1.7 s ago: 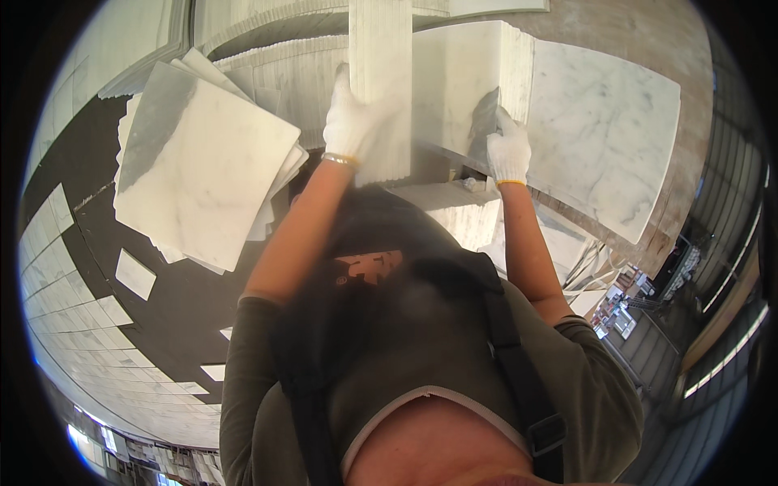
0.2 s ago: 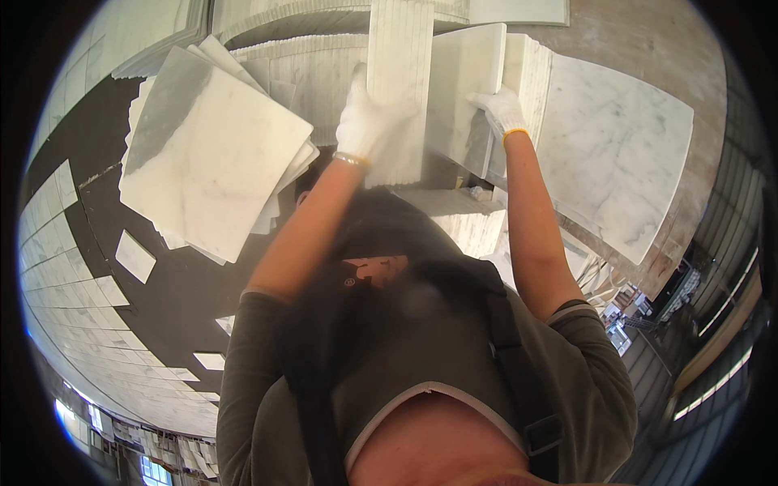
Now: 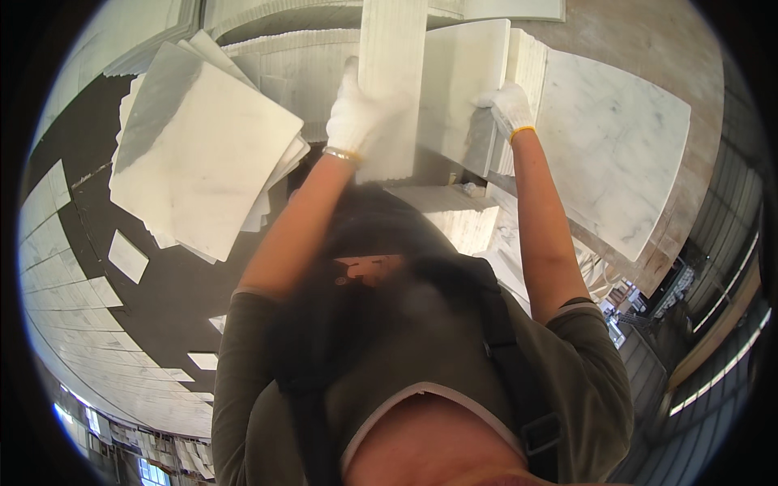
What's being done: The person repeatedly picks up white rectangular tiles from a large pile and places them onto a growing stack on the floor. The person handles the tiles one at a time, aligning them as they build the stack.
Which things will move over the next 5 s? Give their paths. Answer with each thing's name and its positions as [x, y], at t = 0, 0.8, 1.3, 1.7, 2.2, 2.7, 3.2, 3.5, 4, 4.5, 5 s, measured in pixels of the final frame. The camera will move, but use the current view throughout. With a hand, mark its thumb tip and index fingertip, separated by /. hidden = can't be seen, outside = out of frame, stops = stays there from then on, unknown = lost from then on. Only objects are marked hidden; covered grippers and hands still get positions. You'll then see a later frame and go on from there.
white marble tile with a grey corner: [466, 95] [565, 96] [201, 148] [212, 144] [210, 154] [196, 148] stops
bunch of upright white marble tiles: [391, 85] [390, 123] [427, 101] [426, 66] [415, 54] [390, 82] [382, 87] [383, 84] [390, 78] [409, 81] [432, 84]
left hand: [405, 100]/[350, 65] [397, 91]/[356, 62] [417, 95]/[392, 68] [402, 75]/[389, 59] [413, 98]/[386, 80] [408, 96]/[374, 63] [404, 99]/[352, 64] [401, 103]/[349, 64] [417, 96]/[361, 58] [429, 100]/[375, 61] [443, 105]/[417, 70]
right hand: [478, 98]/[481, 92] [697, 134]/[685, 92] [220, 104]/[211, 90] [228, 82]/[231, 67] [275, 145]/[228, 88] [281, 170]/[264, 129] [481, 141]/[504, 117] [465, 133]/[491, 106] [406, 112]/[416, 93] [430, 107]/[430, 98] [464, 92]/[457, 89]

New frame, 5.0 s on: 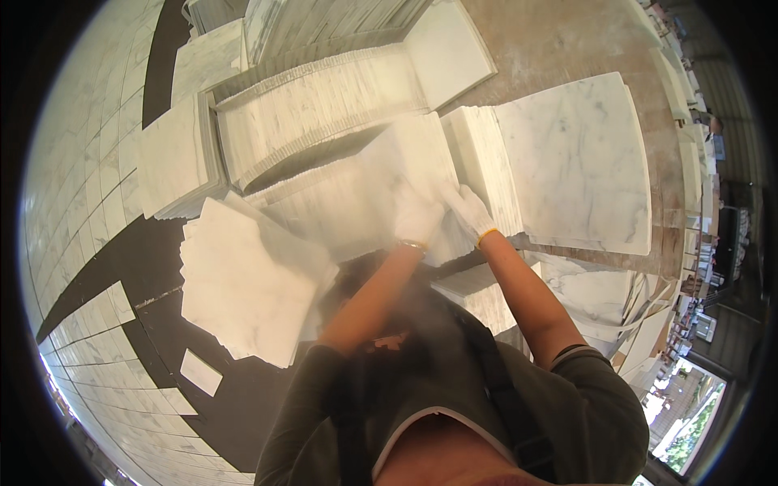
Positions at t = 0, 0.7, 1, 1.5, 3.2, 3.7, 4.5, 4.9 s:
bunch of upright white marble tiles: [425, 182] [438, 180] [452, 178] [431, 185] [454, 182] stops
plain white marble tile: [450, 55] [450, 55] [450, 55] [450, 55] [442, 47] [425, 50] [273, 113] [262, 288]
left hand: [438, 199]/[406, 177] [442, 200]/[421, 175] [457, 198]/[422, 173] [409, 247]/[393, 229] [248, 279]/[220, 278] [248, 279]/[219, 278] [198, 276]/[206, 253] [231, 348]/[230, 332]
right hand: [440, 186]/[439, 183] [447, 184]/[449, 184] [455, 207]/[467, 200] [414, 210]/[416, 200] [456, 58]/[460, 51] [433, 52]/[440, 48] [364, 92]/[342, 75] [295, 267]/[291, 252]

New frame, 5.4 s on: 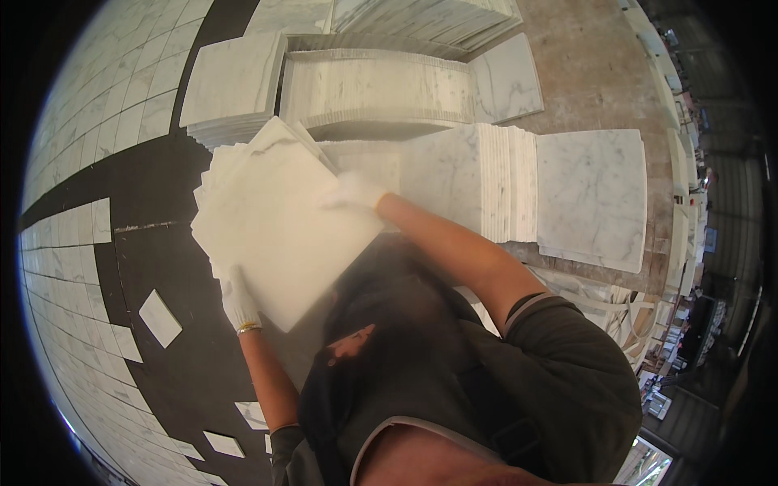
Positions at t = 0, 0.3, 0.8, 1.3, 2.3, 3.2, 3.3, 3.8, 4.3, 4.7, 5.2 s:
white marble tile with branching grey veins: [506, 80] [506, 80] [501, 84] [499, 84] [463, 50] [281, 228] [282, 227] [286, 219] stops
white marble tile with a grey-veined edge: hidden hidden hidden hidden hidden [506, 77] [506, 77] [506, 77] [506, 79] [495, 77] [479, 60]
left hand: [235, 267]/[240, 268] [229, 253]/[218, 255] [272, 198]/[249, 183] [265, 209]/[241, 190] [267, 197]/[243, 185] [223, 271]/[232, 277] [227, 271]/[233, 284] [261, 208]/[237, 195] [257, 208]/[233, 192] [258, 210]/[233, 194] [262, 205]/[236, 190]
right hand: [322, 209]/[332, 197] [349, 174]/[357, 164] [523, 88]/[526, 85] [518, 84]/[518, 86] [515, 50]/[504, 44] [320, 222]/[332, 203] [318, 219]/[332, 202] [412, 121]/[414, 111] [524, 89]/[533, 87] [504, 84]/[510, 86] [517, 63]/[512, 60]

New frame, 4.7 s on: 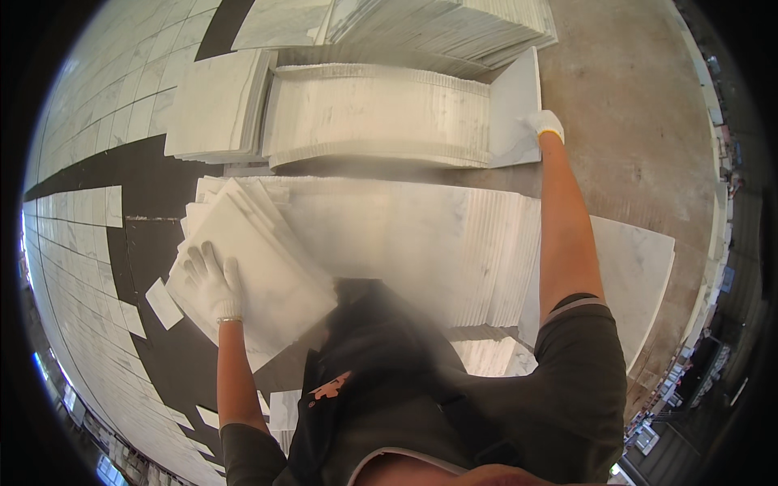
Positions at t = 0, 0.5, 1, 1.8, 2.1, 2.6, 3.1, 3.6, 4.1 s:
white marble tile with a grey-veined edge: [515, 109] [485, 102] [285, 280] [261, 296] [252, 292] [248, 298] [254, 290] [245, 290] [246, 293]
left hand: [229, 262]/[204, 245] [231, 257]/[208, 241] [209, 265]/[225, 242] [184, 297]/[199, 275] [189, 292]/[201, 281] [201, 296]/[206, 289] [192, 327]/[201, 328] [240, 334]/[240, 321] [233, 330]/[235, 317]
right hand: [526, 119]/[534, 120] [537, 109]/[532, 101] [399, 254]/[384, 223] [325, 243]/[327, 226] [310, 245]/[313, 231] [307, 253]/[313, 243] [306, 259]/[312, 249] [319, 251]/[329, 237] [318, 263]/[327, 252]

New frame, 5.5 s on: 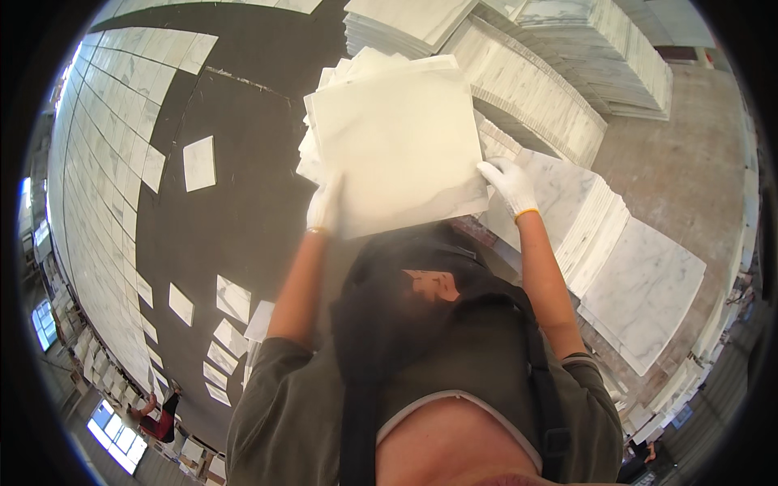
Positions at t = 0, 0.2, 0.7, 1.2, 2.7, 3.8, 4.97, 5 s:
plain white marble tile: hidden hidden hidden hidden [160, 287] [117, 275] [180, 259] [182, 258]
white marble tile with a grey-veined edge: [404, 149] [402, 154] [407, 151] [408, 187] [161, 287] [117, 274] [179, 258] [181, 257]
left hand: [338, 174]/[336, 176] [338, 173]/[340, 176] [348, 174]/[347, 175] [356, 239]/[358, 235] [180, 331]/[188, 323] [127, 299]/[136, 299] [183, 278]/[192, 279] [186, 277]/[194, 278]
right hand: [481, 165]/[485, 164] [481, 165]/[481, 166] [457, 94]/[449, 101] [471, 121]/[462, 118] [136, 249]/[148, 233] [101, 245]/[109, 241] [168, 243]/[175, 235] [170, 242]/[177, 234]

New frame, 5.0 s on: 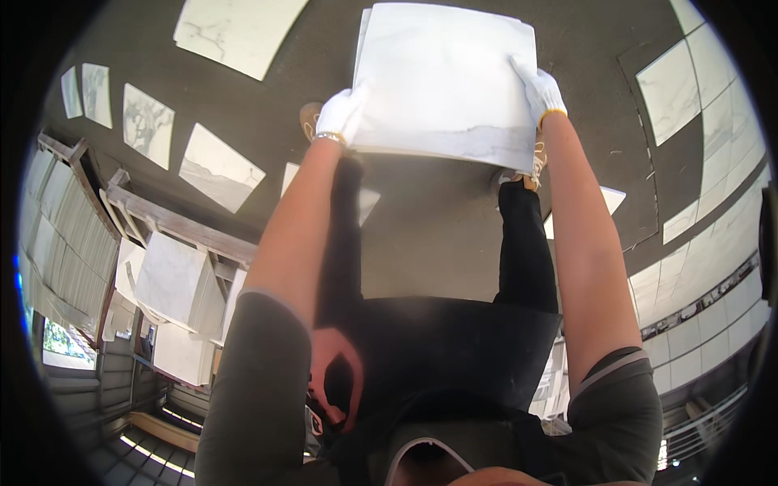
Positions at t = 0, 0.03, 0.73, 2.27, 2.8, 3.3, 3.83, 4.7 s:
white marble tile with a grey-veined edge: [446, 85] [445, 83] [444, 75] outside outside outside [276, 61] [242, 142]
left hand: [368, 87]/[360, 105] [371, 89]/[364, 105] [393, 83]/[365, 81] outside outside outside [264, 151]/[276, 134] [264, 186]/[269, 188]
right hand: [515, 58]/[516, 72] [513, 59]/[515, 72] [499, 79]/[512, 77] outside outside outside [386, 14]/[398, 23] [260, 128]/[275, 106]

